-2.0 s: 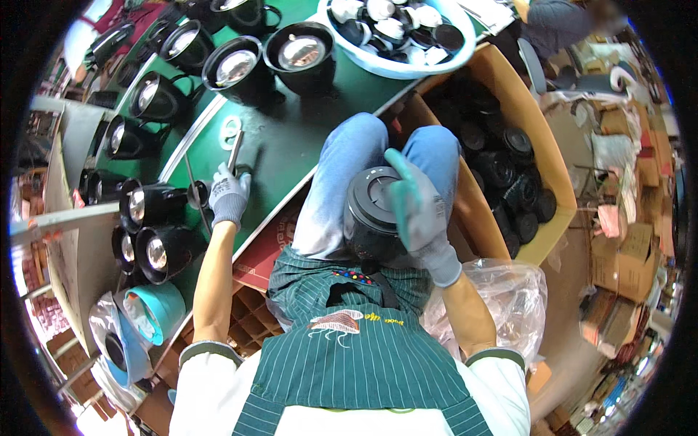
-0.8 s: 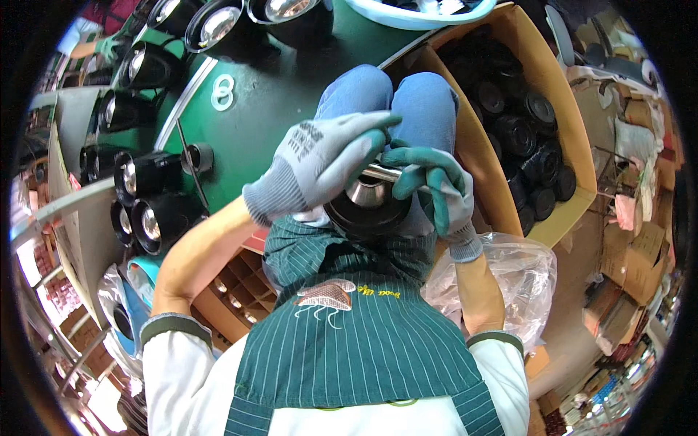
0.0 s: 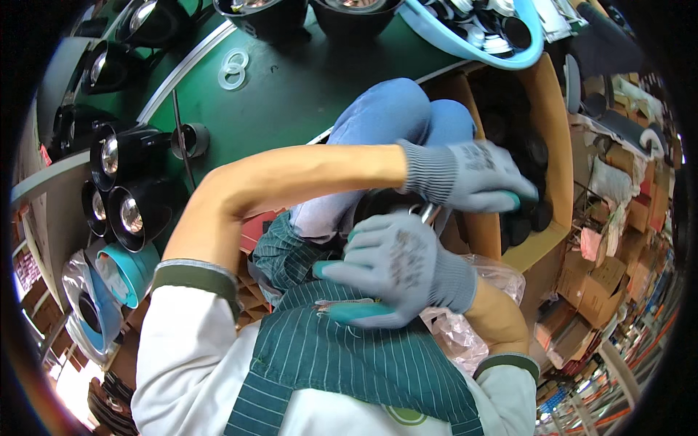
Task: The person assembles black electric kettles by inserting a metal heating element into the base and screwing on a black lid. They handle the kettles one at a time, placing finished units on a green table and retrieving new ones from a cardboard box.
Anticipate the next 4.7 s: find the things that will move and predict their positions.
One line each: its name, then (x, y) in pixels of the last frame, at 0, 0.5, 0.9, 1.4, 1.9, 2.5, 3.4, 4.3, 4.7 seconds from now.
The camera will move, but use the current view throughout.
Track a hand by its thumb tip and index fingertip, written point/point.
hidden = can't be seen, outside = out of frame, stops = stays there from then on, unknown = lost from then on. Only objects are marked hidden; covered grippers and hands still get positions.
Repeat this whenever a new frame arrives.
black kettle: (384, 213) (384, 213) (369, 222) (370, 234) (370, 234) (370, 234) (376, 221) (352, 129) (363, 139)
metal T-handle socket wrench: (425, 215) (407, 228) (417, 195) (426, 231) (396, 227) (391, 223) (239, 108) (236, 127) (236, 127)
left hand: (504, 211)/(523, 192) (424, 218)/(396, 194) (408, 223)/(380, 177) (395, 241)/(401, 189) (392, 228)/(406, 179) (413, 224)/(417, 186) (243, 121)/(225, 111) (301, 179)/(287, 143) (348, 209)/(317, 146)
right hand: (346, 317)/(342, 281) (521, 171)/(495, 136) (443, 129)/(411, 119) (497, 212)/(475, 240) (422, 303)/(428, 293) (381, 328)/(400, 313) (376, 260)/(392, 213) (476, 85)/(479, 71) (509, 49)/(519, 27)

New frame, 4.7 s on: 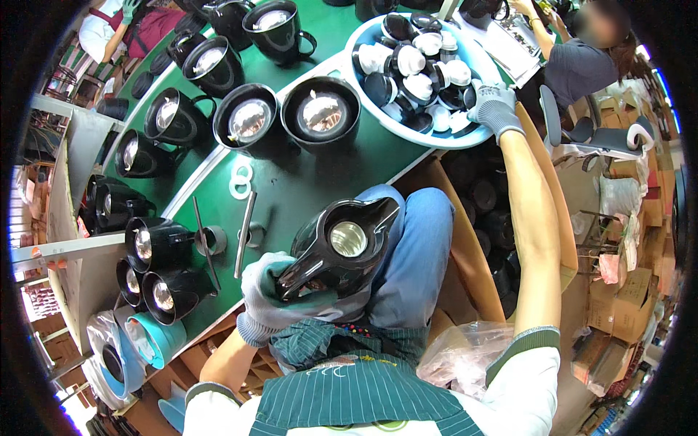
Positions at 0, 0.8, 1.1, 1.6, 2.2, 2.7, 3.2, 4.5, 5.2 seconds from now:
black kettle: (338, 249) (373, 289) (377, 288) (379, 287) (417, 14) outside (342, 10) stops
black and white stopper lid: (471, 100) (446, 348) (442, 349) (446, 353) (535, 46) outside outside hidden hidden
black kettle: (275, 32) (275, 32) (275, 32) (275, 32) (275, 32) (275, 32) (269, 31) (343, 292) (349, 262)
left hand: (330, 304)/(299, 261) (379, 337)/(378, 325) (382, 336)/(385, 322) (394, 338)/(395, 325) (379, 103)/(364, 85) outside/(337, 5) (275, 38)/(276, 20) (303, 263)/(319, 249) (355, 289)/(351, 241)
right hand: (473, 116)/(478, 88) (437, 327)/(451, 284) (457, 323)/(465, 312) (438, 337)/(462, 280) (477, 270)/(467, 239) (426, 279)/(425, 257) (420, 268)/(414, 251) (402, 369)/(414, 343) (504, 225)/(511, 226)

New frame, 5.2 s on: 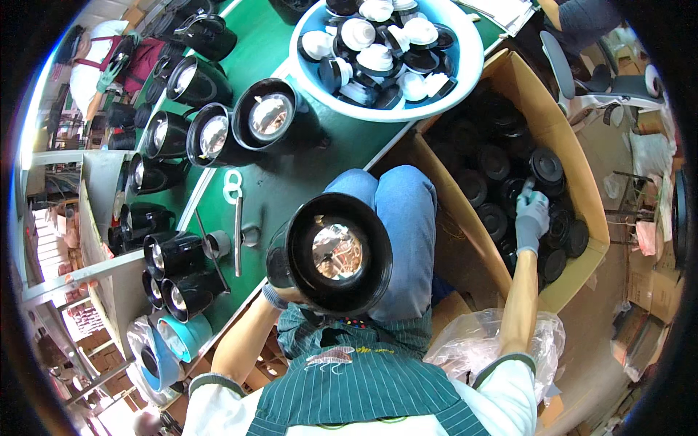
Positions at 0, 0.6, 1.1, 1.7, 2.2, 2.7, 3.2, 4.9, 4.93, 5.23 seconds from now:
black kettle: (329, 255) (323, 267) (312, 299) (327, 292) (326, 307) (301, 291) (299, 308) (366, 285) (367, 288) (432, 281)
black round threaded base cap: (520, 195) (377, 267) (357, 347) (378, 328) (416, 293) (365, 323) (376, 319) (462, 263) (463, 260) (418, 274)
left hand: (329, 283)/(330, 233) (318, 295)/(328, 246) (276, 253)/(325, 252) (313, 259)/(336, 243) (269, 315)/(274, 311) (277, 274)/(278, 253) (265, 280)/(267, 256) (308, 299)/(299, 247) (311, 320)/(302, 261) (318, 382)/(302, 322)
right hand: (520, 197)/(528, 198) (418, 292)/(417, 253) (374, 388)/(374, 335) (371, 369)/(375, 333) (438, 279)/(425, 241) (367, 337)/(369, 246) (371, 287)/(367, 247) (420, 274)/(451, 224) (420, 273)/(450, 223) (408, 276)/(432, 216)

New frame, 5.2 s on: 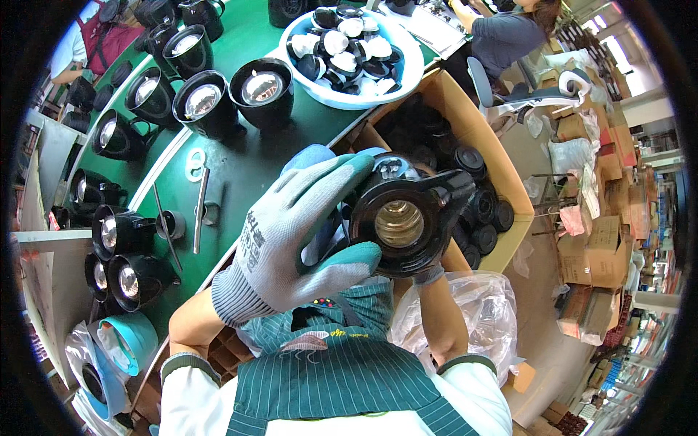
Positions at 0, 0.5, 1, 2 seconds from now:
metal T-handle socket wrench: (204, 211) (204, 211) (337, 202) (357, 223)
black kettle: (401, 216) (329, 234) (337, 229) (351, 244)
black round threaded base cap: (391, 208) (327, 229) (339, 222) (352, 238)
left hand: (354, 263)/(360, 162) (238, 229)/(222, 211) (320, 226)/(324, 183) (337, 211)/(343, 181)
right hand: (380, 216)/(390, 174) (353, 262)/(333, 191) (352, 250)/(340, 169) (380, 205)/(363, 187)

